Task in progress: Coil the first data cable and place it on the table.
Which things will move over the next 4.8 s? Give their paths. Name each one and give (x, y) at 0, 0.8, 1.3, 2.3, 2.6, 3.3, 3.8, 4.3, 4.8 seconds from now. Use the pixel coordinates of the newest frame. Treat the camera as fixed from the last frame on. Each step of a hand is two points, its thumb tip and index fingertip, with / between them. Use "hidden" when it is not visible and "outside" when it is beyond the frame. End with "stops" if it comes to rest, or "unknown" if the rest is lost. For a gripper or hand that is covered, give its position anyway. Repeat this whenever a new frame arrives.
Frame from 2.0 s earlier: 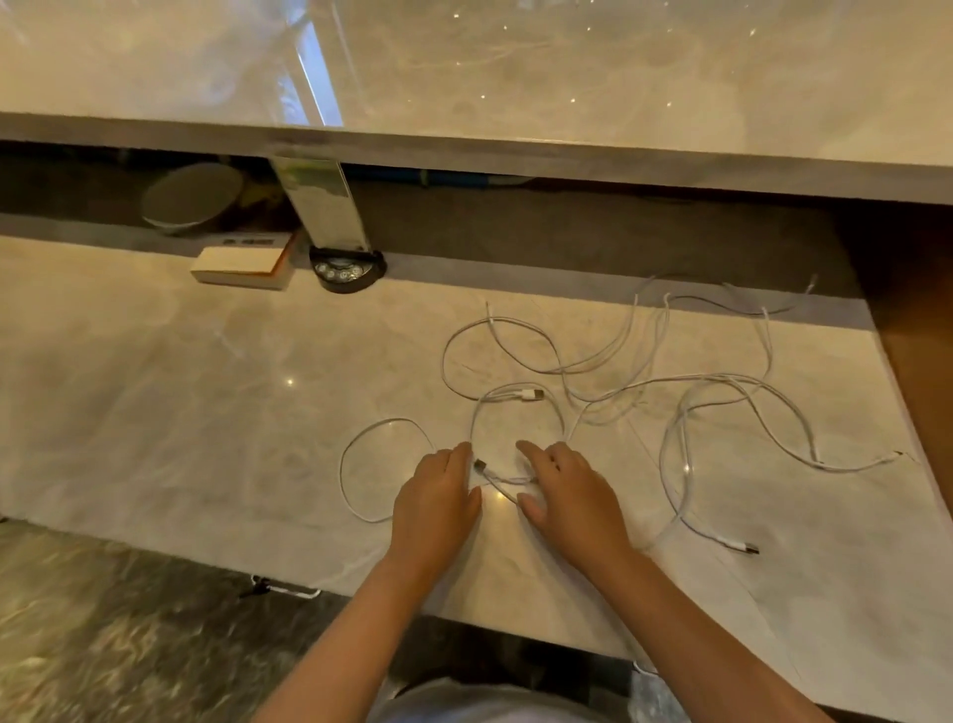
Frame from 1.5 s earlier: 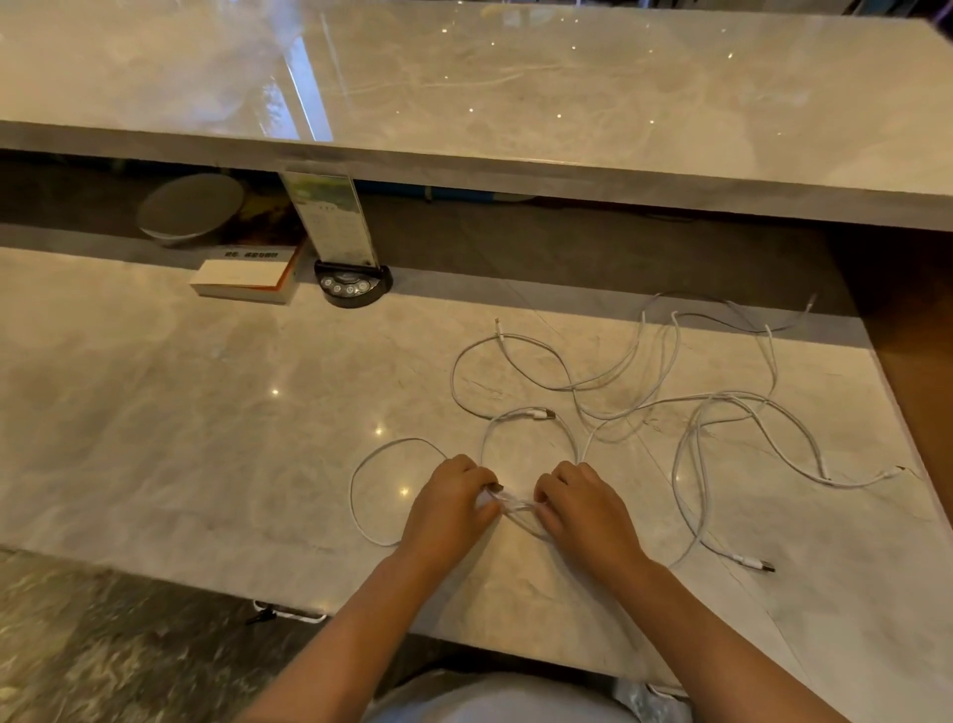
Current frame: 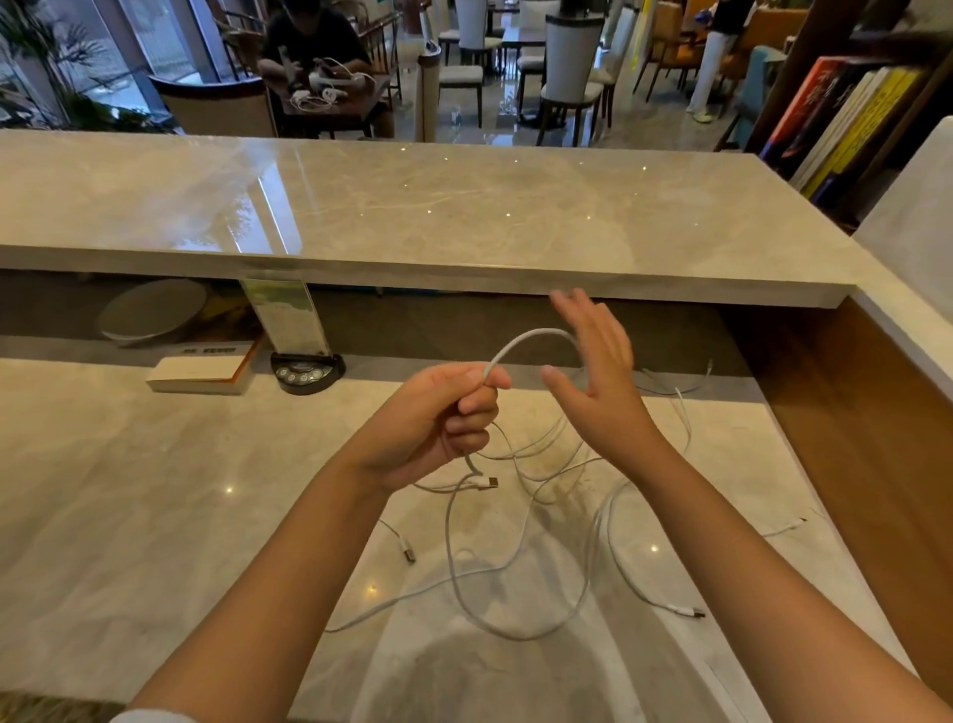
white data cable: (499, 492) (533, 486) (537, 481) (542, 478) (545, 476) (547, 479) (548, 470) (537, 413) (517, 431)
left hand: (486, 369)/(514, 381) (444, 405)/(466, 405) (532, 425)/(556, 442) (518, 425)/(543, 427) (517, 413)/(539, 417) (517, 412)/(540, 429) (507, 407)/(534, 412) (507, 387)/(530, 385) (458, 358)/(479, 366)
right hand: (543, 367)/(542, 302) (626, 375)/(620, 373) (516, 405)/(525, 411) (558, 404)/(543, 396) (554, 409)/(538, 431) (565, 416)/(552, 439) (561, 393)/(551, 389) (571, 396)/(542, 383) (559, 479)/(567, 502)

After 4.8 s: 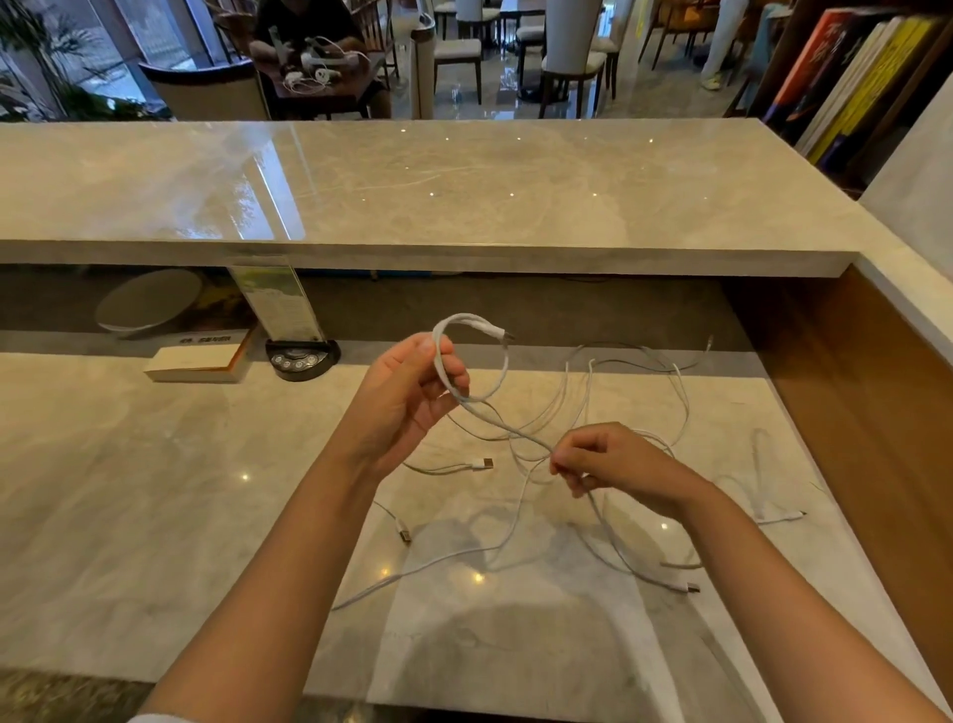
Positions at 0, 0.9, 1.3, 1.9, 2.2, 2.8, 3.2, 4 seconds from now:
white data cable: (494, 410) (490, 420) (484, 416) (460, 428) (487, 433) (463, 412) (464, 403) (491, 411)
left hand: (438, 339)/(458, 346) (485, 396)/(512, 401) (457, 378)/(475, 372) (436, 368)/(464, 362) (465, 402)/(471, 407) (459, 385)/(483, 385) (451, 376)/(468, 367) (455, 386)/(488, 375)
right hand: (546, 458)/(553, 480) (493, 412)/(488, 364) (496, 448)/(486, 426) (585, 474)/(600, 479) (558, 393)/(571, 401) (465, 400)/(449, 399) (480, 428)/(480, 435) (511, 417)/(507, 427)

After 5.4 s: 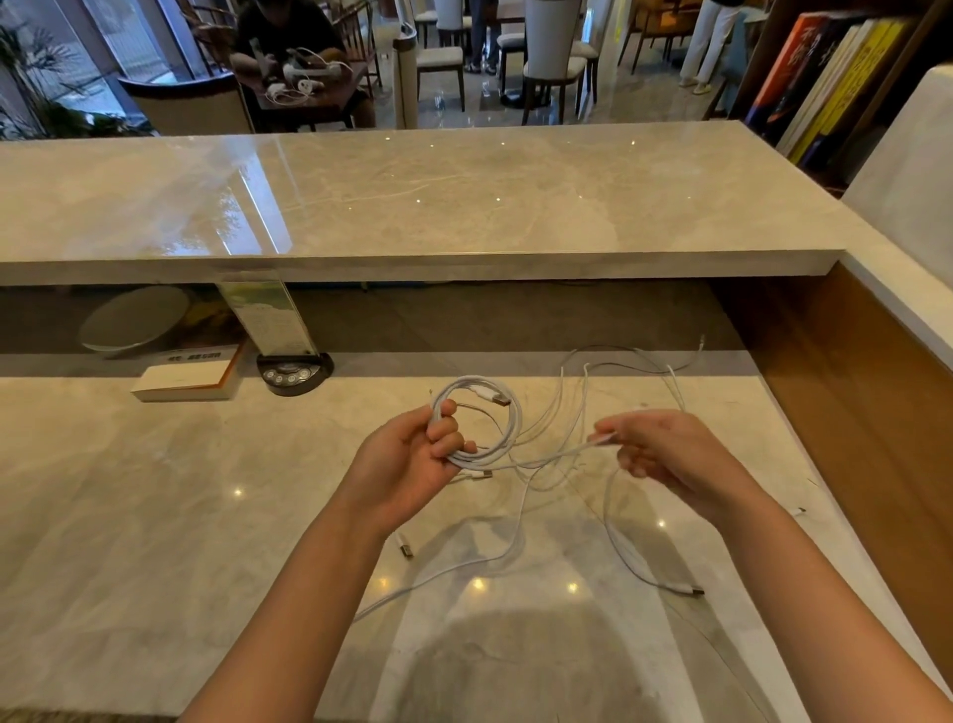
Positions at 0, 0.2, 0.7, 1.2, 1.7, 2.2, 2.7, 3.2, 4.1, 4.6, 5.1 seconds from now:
white data cable: (479, 429) (513, 435) (515, 443) (520, 443) (526, 444) (527, 442) (530, 457) (527, 459) (518, 461) (513, 451) (461, 467)
left hand: (442, 408)/(454, 408) (472, 417)/(487, 420) (483, 417)/(490, 425) (483, 409)/(494, 413) (490, 411)/(507, 417) (485, 420)/(499, 428) (498, 429)/(506, 442) (491, 430)/(497, 448) (473, 402)/(474, 402) (475, 441)/(491, 437) (425, 470)/(432, 456)
right hand: (609, 433)/(591, 434) (623, 392)/(629, 364) (561, 389)/(539, 383) (521, 427)/(504, 396) (513, 396)/(503, 397) (586, 318)/(559, 325) (558, 382)/(530, 387) (534, 399)/(534, 442) (524, 428)/(512, 432) (526, 426)/(534, 430) (475, 445)/(478, 450)

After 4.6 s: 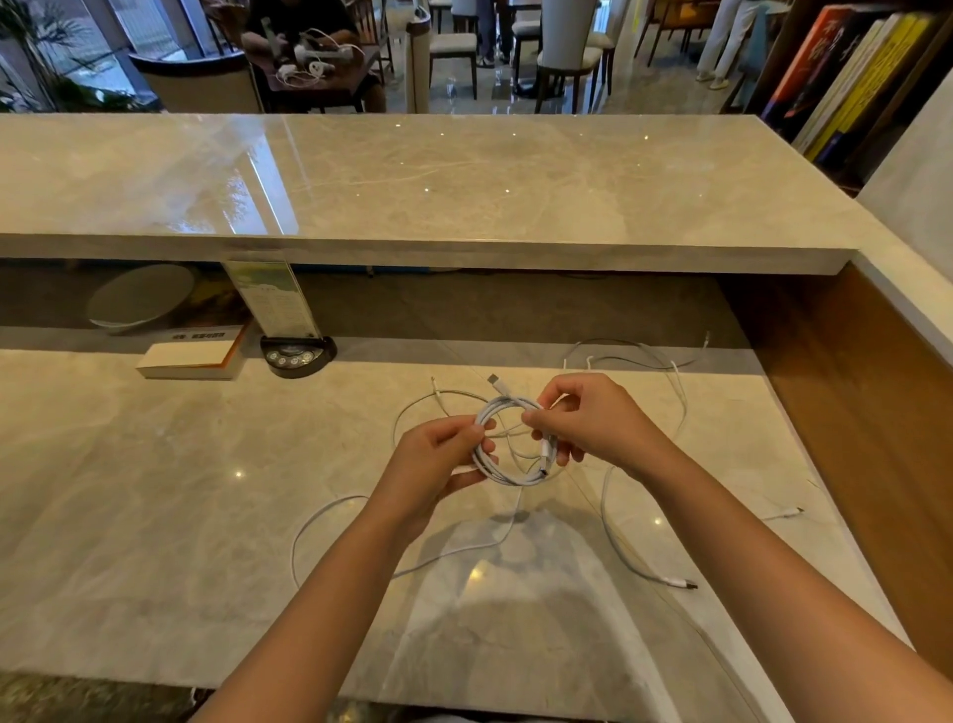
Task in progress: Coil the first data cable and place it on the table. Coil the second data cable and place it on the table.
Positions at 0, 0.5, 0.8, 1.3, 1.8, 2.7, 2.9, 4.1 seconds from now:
white data cable: (514, 438) (462, 453) (364, 444) (337, 447) stops
white data cable: (444, 553) (444, 553) (444, 553) (444, 553) (444, 553) (452, 414) (504, 404) (554, 442)
left hand: (475, 427)/(492, 424) (425, 455)/(432, 441) (336, 452)/(334, 440) (306, 455)/(310, 437) (319, 497)/(305, 464) (417, 435)/(434, 445) (454, 414)/(462, 431) (554, 421)/(587, 418)
right hand: (527, 415)/(535, 419) (476, 432)/(478, 437) (384, 428)/(385, 428) (365, 437)/(365, 434) (361, 479)/(373, 467) (581, 362)/(578, 358) (652, 351)/(647, 350) (581, 409)/(566, 392)

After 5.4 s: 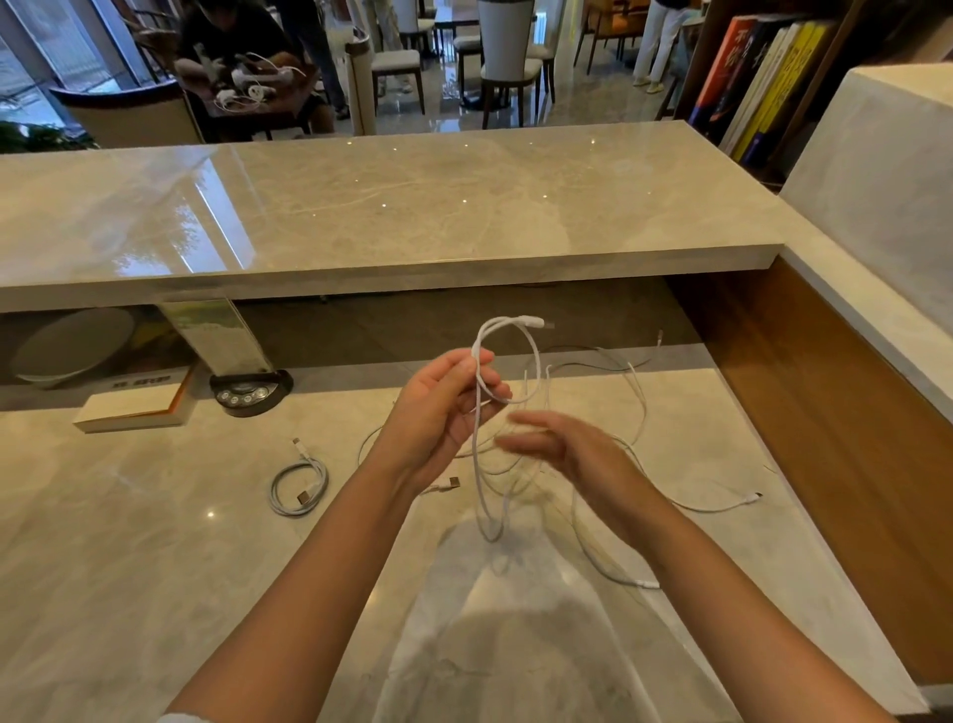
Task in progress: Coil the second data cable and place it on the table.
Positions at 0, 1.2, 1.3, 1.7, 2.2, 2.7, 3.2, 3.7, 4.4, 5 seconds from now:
white data cable: (499, 395) (500, 440) (507, 439) (492, 436) (479, 413) (461, 401) (475, 423) (469, 431) (488, 437) (485, 425)
left hand: (476, 360)/(495, 356) (469, 409)/(489, 425) (466, 412)/(487, 423) (471, 408)/(497, 406) (441, 389)/(462, 371) (414, 371)/(429, 372) (435, 399)/(462, 401) (439, 417)/(461, 419) (478, 413)/(505, 405) (449, 392)/(477, 387)
right hand: (543, 411)/(503, 417) (537, 384)/(536, 399) (545, 381)/(522, 371) (482, 400)/(506, 362) (513, 456)/(506, 461) (549, 455)/(552, 484) (545, 381)/(551, 403) (534, 384)/(514, 397) (485, 435)/(480, 443) (566, 451)/(596, 470)

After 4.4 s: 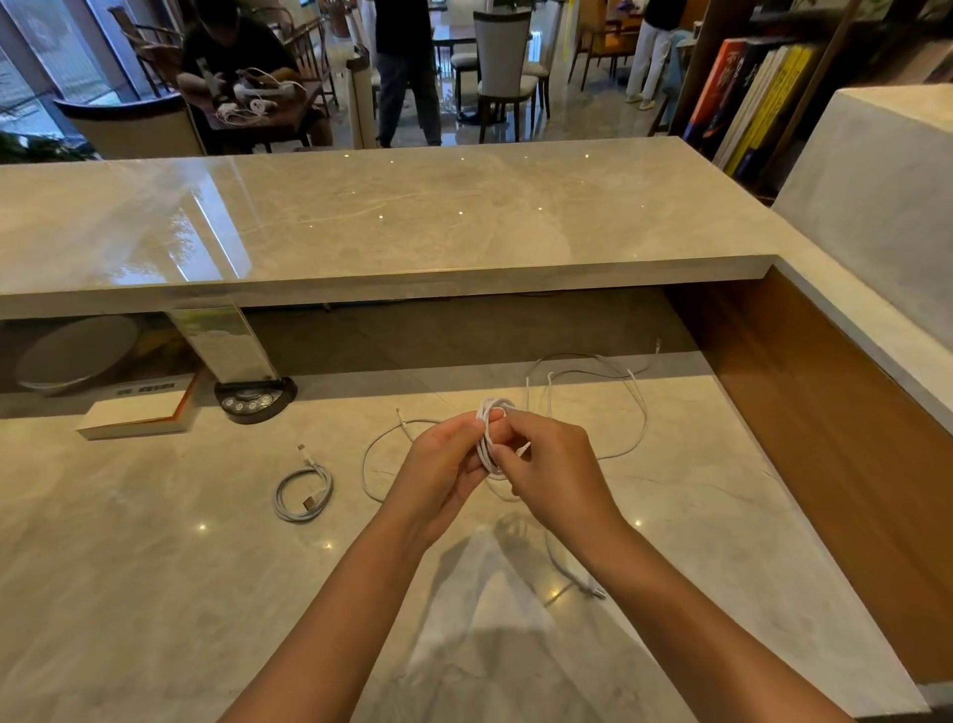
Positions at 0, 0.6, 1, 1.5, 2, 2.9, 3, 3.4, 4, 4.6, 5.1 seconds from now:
white data cable: (497, 440) (494, 428) (514, 448) (496, 434) (499, 417) (534, 452) (537, 459) (535, 454) (495, 406) (516, 438) (519, 422)
left hand: (486, 417)/(512, 409) (459, 396)/(486, 391) (495, 437)/(521, 438) (483, 414)/(515, 409) (470, 412)/(475, 415) (509, 443)/(532, 462) (511, 441)/(532, 464) (517, 442)/(537, 456) (475, 406)/(490, 398) (497, 437)/(510, 438) (502, 423)/(517, 425)
right hand: (494, 438)/(489, 446) (573, 454)/(602, 472) (564, 388)/(537, 404) (497, 453)/(489, 442) (524, 455)/(517, 470) (550, 433)/(542, 449) (548, 436)/(548, 459) (548, 429)/(544, 449) (568, 432)/(543, 422) (528, 441)/(521, 390) (586, 380)/(564, 377)

